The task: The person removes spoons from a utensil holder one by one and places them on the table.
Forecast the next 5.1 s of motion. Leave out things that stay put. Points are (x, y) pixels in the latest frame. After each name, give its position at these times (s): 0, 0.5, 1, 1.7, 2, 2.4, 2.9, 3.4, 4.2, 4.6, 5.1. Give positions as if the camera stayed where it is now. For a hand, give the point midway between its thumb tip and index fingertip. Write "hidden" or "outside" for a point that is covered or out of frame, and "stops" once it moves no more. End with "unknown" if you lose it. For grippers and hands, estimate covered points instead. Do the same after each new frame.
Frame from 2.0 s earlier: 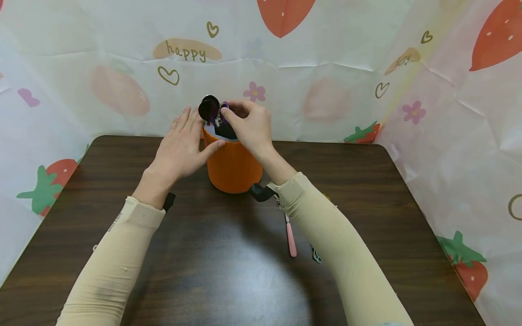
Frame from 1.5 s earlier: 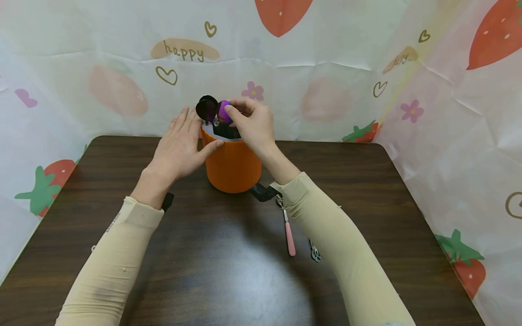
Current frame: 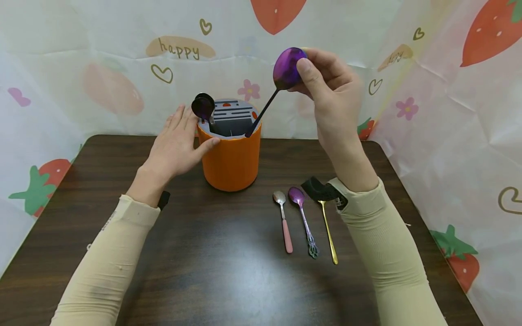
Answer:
iridescent rainbow spoon: (276, 92) (320, 109) (340, 146) (355, 191) (355, 209) (357, 214) (352, 218) (349, 220) stops
right hand: (293, 68) (335, 84) (348, 121) (349, 160) (346, 173) (344, 177) (335, 182) (332, 186) (332, 187) (334, 186) (331, 160)

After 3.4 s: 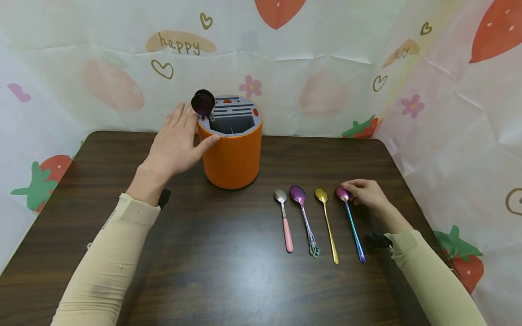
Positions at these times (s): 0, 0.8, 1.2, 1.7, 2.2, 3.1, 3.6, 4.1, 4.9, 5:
right hand: (334, 184) (334, 186) (336, 185) (333, 159) (298, 130) (218, 108) (204, 102) (198, 102) (207, 100) (208, 99)

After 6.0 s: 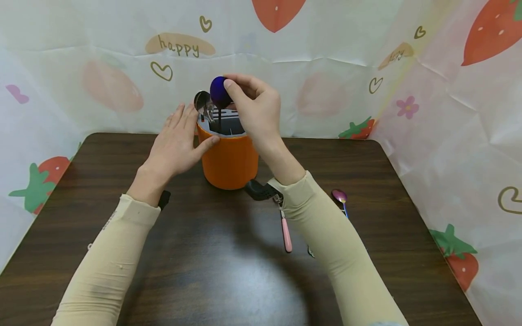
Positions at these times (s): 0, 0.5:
dark purple spoon: (219, 103) (243, 90)
right hand: (225, 86) (253, 63)

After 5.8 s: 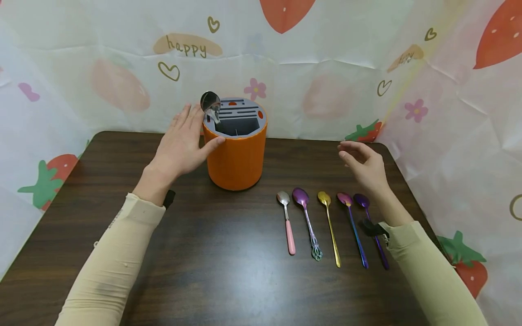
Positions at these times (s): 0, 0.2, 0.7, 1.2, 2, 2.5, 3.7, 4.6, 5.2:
silver spoon with black handle: (211, 107) (211, 107) (211, 107) (211, 107) (211, 107) (209, 105) (215, 106) (235, 105) (260, 84)
right hand: (331, 149) (320, 140) (294, 120) (268, 106) (225, 101) (211, 100) (214, 95) (237, 85) (271, 56)

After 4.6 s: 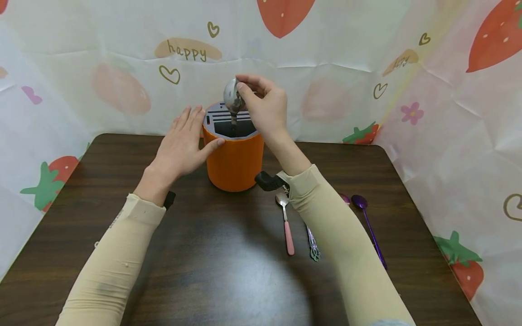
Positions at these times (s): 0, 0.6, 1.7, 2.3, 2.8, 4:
silver spoon with black handle: (234, 107) (259, 87) (331, 127) (380, 161) (389, 198) (397, 224)
right hand: (236, 88) (269, 59) (342, 88) (384, 128) (381, 160) (375, 185)

